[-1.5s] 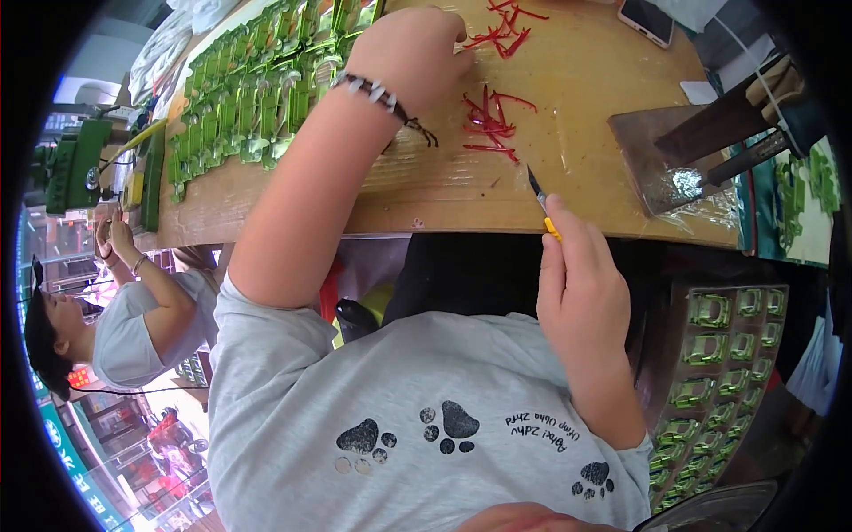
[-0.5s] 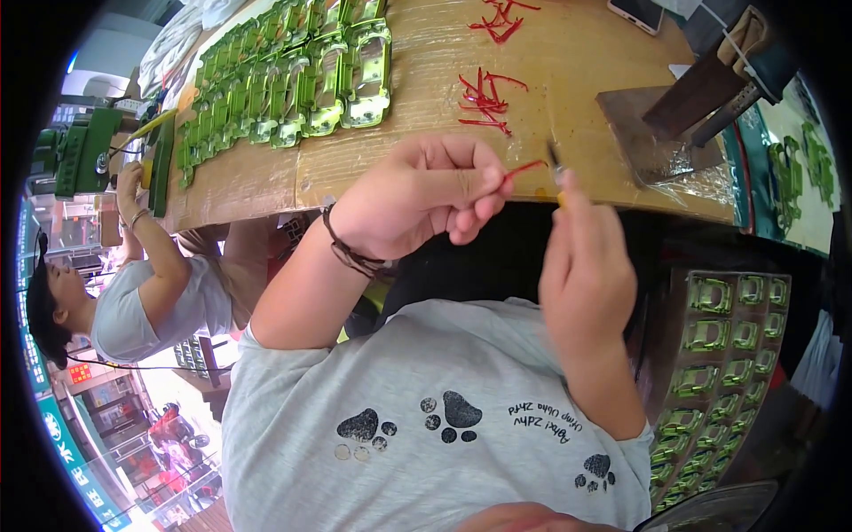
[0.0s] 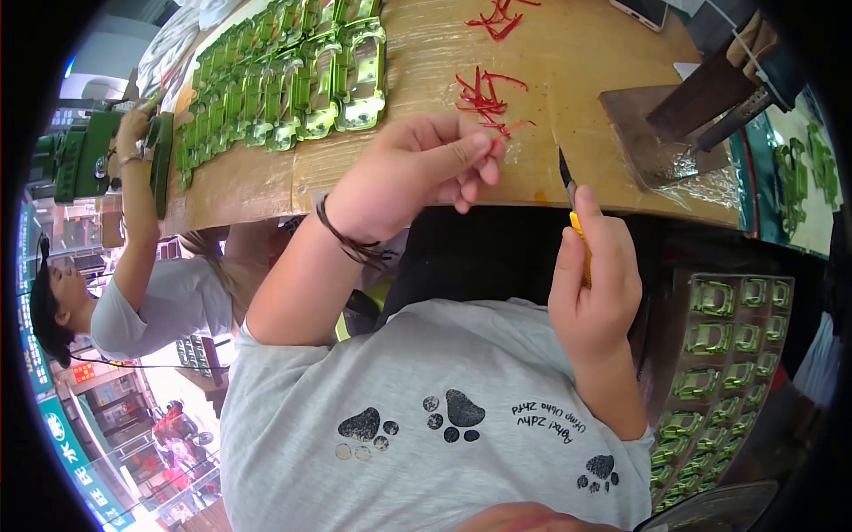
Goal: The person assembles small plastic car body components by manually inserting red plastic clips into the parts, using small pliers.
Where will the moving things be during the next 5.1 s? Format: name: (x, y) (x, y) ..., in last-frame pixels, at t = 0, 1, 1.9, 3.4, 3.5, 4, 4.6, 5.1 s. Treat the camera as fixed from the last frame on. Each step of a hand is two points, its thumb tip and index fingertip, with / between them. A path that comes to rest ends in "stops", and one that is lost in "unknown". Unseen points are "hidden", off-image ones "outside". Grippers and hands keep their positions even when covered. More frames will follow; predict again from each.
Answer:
yellow-handled craft knife: (575, 217) (580, 207) (546, 214) hidden (566, 209) stops
thin red plastic clip: hidden (486, 29) (531, 165) hidden hidden hidden hidden hidden
thin red plastic clip: hidden hidden hidden hidden hidden (523, 43) (568, 154) (555, 157)
left hand: (482, 134)/(499, 154) (473, 32)/(465, 23) (494, 176)/(493, 171) (497, 66)/(481, 53) (504, 39)/(488, 30) (514, 40)/(488, 37) (545, 159)/(535, 152) (533, 168)/(524, 158)
right hand: (567, 232)/(582, 186) (573, 223)/(584, 179) (543, 237)/(543, 193) unknown

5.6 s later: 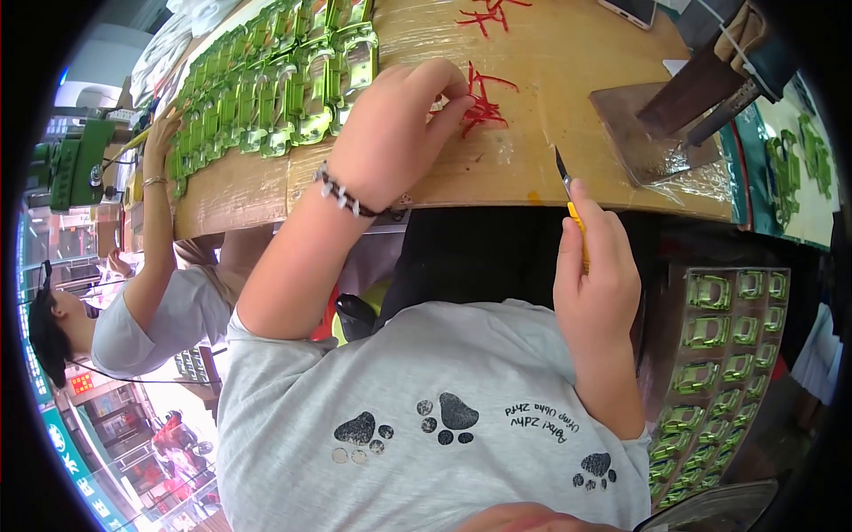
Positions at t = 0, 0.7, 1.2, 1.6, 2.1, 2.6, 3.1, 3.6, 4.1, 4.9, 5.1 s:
yellow-handled craft knife: (572, 207) (575, 208) (569, 217) (560, 211) (530, 205) (545, 208) (564, 212) (572, 217) (618, 198) (581, 210) (578, 207)
thin red plastic clip: hidden (467, 27) (547, 128) (555, 158) (522, 163) (471, 96) hidden hidden hidden hidden hidden
thin red plastic clip: hidden hidden (466, 35) (466, 35) (466, 35) (466, 35) (465, 36) (575, 166) (567, 194) hidden hidden
left hand: (458, 99)/(453, 91) (447, 29)/(440, 23) (511, 140)/(501, 131) (527, 180)/(511, 178) (494, 187)/(481, 189) (447, 89)/(447, 77) (455, 42)/(453, 34) (539, 178)/(545, 165) (533, 196)/(534, 191) (468, 20)/(468, 13) (452, 24)/(448, 26)
right hand: (569, 227)/(574, 184) (572, 227)/(577, 186) (560, 236)/(570, 188) (559, 235)/(563, 188) (531, 235)/(530, 187) (543, 227)/(549, 184) (557, 226)/(565, 186) (562, 231)/(576, 188) (602, 219)/(617, 176) (577, 226)/(586, 187) (574, 221)/(583, 184)

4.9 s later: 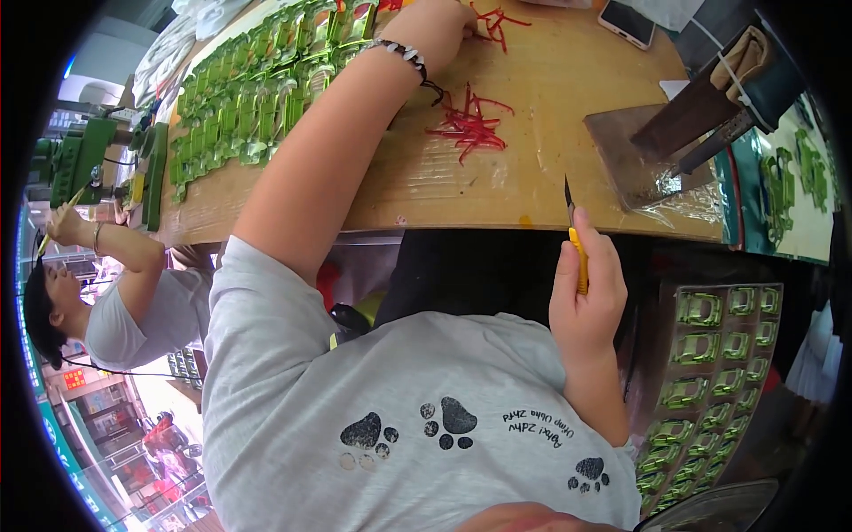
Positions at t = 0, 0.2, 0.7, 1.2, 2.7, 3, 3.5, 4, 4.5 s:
yellow-handled craft knife: (574, 233) (571, 230) (557, 240) (579, 225) (553, 240) (549, 239) (553, 237) (537, 214) (588, 205)
thin red plastic clip: hidden (478, 35) (559, 181) hidden hidden hidden hidden hidden hidden
thin red plastic clip: hidden hidden hidden hidden hidden hidden (484, 17) (520, 136) (515, 163)
thin red plastic clip: hidden hidden hidden hidden hidden hidden (484, 26) (513, 139) (508, 157)
left hand: (471, 38)/(471, 31) (455, 43)/(451, 44) (534, 184)/(531, 187) (505, 157)/(505, 159) (491, 32)/(494, 21) (481, 36)/(487, 25) (470, 31)/(469, 22) (487, 147)/(485, 135) (483, 177)/(477, 171)
right hand: (569, 248)/(580, 211) (566, 243)/(576, 208) (551, 254)/(560, 214) (577, 240)/(589, 199) (547, 255)/(555, 215) (544, 255)/(552, 215) (547, 254)/(553, 216) (529, 233)/(536, 187) (573, 223)/(585, 175)

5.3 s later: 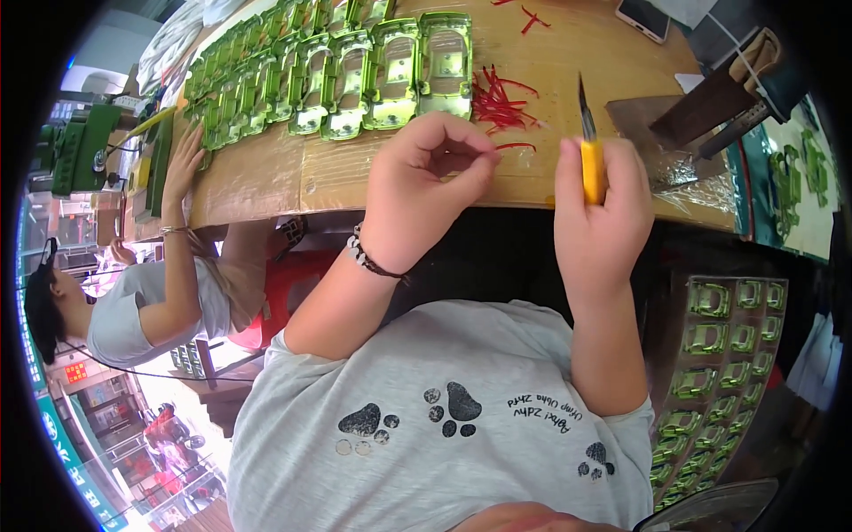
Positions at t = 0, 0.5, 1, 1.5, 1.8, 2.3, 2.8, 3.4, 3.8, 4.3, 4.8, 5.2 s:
yellow-handled craft knife: (591, 149) (523, 194) (528, 197) (524, 213) (556, 207) (575, 213) (579, 210) (573, 206) (587, 192) (581, 198) (575, 199) (589, 204)
thin red plastic clip: (514, 145) (500, 134) (509, 149) (507, 168) (475, 154) hidden hidden hidden hidden hidden hidden hidden
thin red plastic clip: hidden hidden hidden hidden hidden hidden (532, 29) (564, 149) (524, 144) hidden hidden hidden
thin red plastic clip: hidden hidden hidden hidden hidden hidden (541, 17) (541, 17) (541, 17) (546, 21) (545, 29) (590, 131)
left hand: (491, 164)/(484, 150) (477, 146)/(454, 148) (493, 159)/(471, 160) (480, 181)/(460, 175) (453, 160)/(438, 156) (530, 60)/(526, 39) (517, 36)/(502, 33) (534, 163)/(543, 148) (507, 143)/(516, 129) (528, 27)/(522, 24) (530, 37)/(521, 32) (563, 138)/(561, 151)
right hand: (559, 151)/(578, 149) (514, 208)/(531, 165) (523, 213)/(531, 181) (523, 232)/(532, 199) (552, 223)/(564, 195) (567, 226)/(580, 198) (571, 225)/(586, 194) (564, 222)/(580, 187) (581, 206)/(594, 178) (571, 212)/(585, 183) (566, 215)/(580, 183) (578, 220)/(598, 183)

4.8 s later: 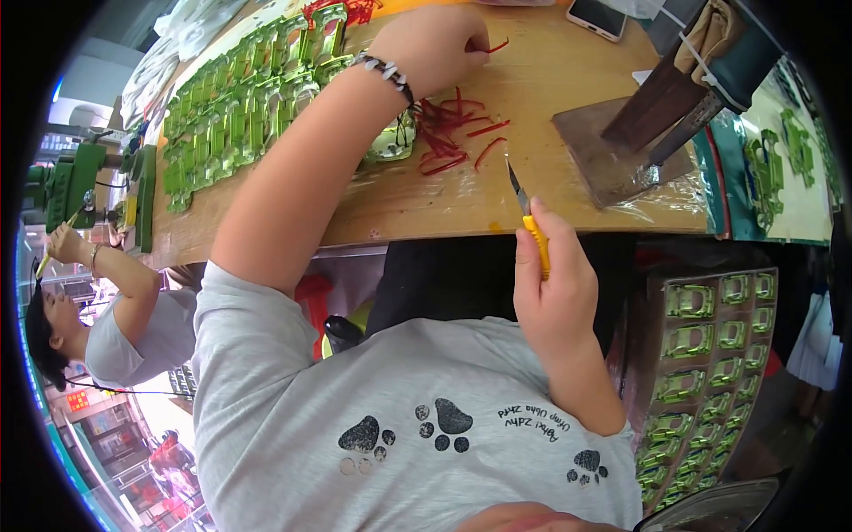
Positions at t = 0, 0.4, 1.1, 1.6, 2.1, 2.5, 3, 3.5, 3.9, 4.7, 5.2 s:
yellow-handled craft knife: (530, 221) (540, 228) (534, 232) (556, 210) (540, 213) (537, 213) (536, 215) (545, 211) stops
green toy car body: (394, 137) (394, 137) (394, 137) (394, 137) (394, 137) (394, 137) (394, 137) (458, 118) (460, 121) (431, 135) (424, 123)
thin red plastic clip: (495, 48) (530, 156) (526, 170) (509, 180) (488, 134) (487, 131) (487, 131) hidden hidden hidden hidden
thin red plastic clip: hidden hidden hidden hidden hidden (457, 17) (462, 30) (501, 87) (498, 89) (424, 55) (412, 45)
left hand: (483, 57)/(476, 52) (506, 165)/(508, 176) (504, 181)/(509, 199) (487, 193)/(486, 192) (463, 118)/(469, 106) (451, 18)/(429, 17) (456, 47)/(446, 38) (478, 110)/(481, 94) (474, 122)/(482, 109) (416, 86)/(414, 71) (407, 76)/(407, 63)
right hand: (522, 238)/(534, 205) (530, 243)/(546, 206) (527, 247)/(540, 210) (542, 231)/(556, 196) (535, 228)/(548, 198) (530, 228)/(545, 195) (529, 230)/(544, 196) (534, 225)/(550, 196) stops

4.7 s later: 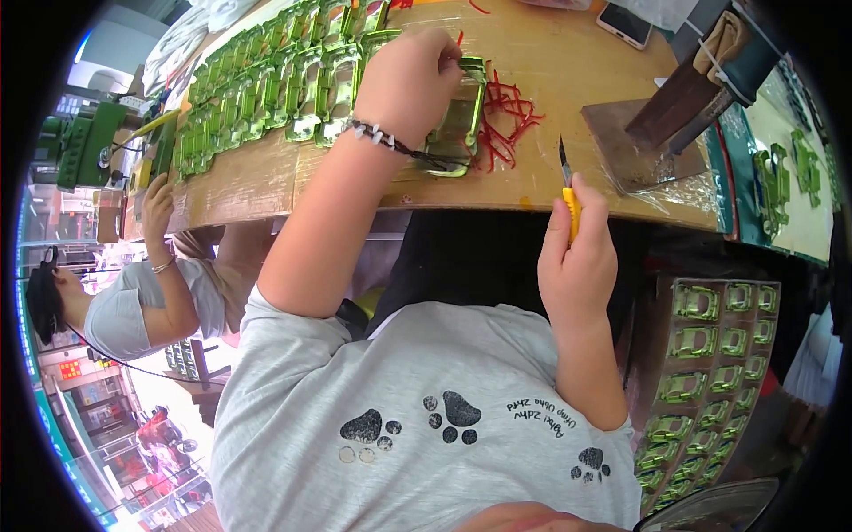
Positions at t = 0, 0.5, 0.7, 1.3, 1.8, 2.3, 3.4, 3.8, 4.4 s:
yellow-handled craft knife: (570, 193) (569, 191) (572, 197) (581, 228) (588, 237) (533, 233) (563, 219) (568, 227) (606, 229)
thin red plastic clip: (459, 40) (449, 29) (471, 32) (521, 228) (532, 215) (520, 178) hidden hidden hidden
thin red plastic clip: hidden hidden hidden hidden hidden hidden hidden (534, 15) (540, 243)
left hand: (449, 68)/(448, 54) (442, 57)/(443, 45) (457, 75)/(456, 54) (498, 249)/(493, 232) (505, 241)/(505, 229) (493, 205)/(485, 197) (464, 7)/outside (531, 37)/(527, 28) (533, 235)/(543, 228)
right hand: (558, 206)/(574, 182) (559, 204)/(576, 179) (558, 212)/(575, 184) (528, 232)/(533, 215) (545, 231)/(553, 204) (517, 242)/(530, 224) (553, 229)/(559, 211) (556, 239)/(556, 218) (569, 224)/(561, 213)

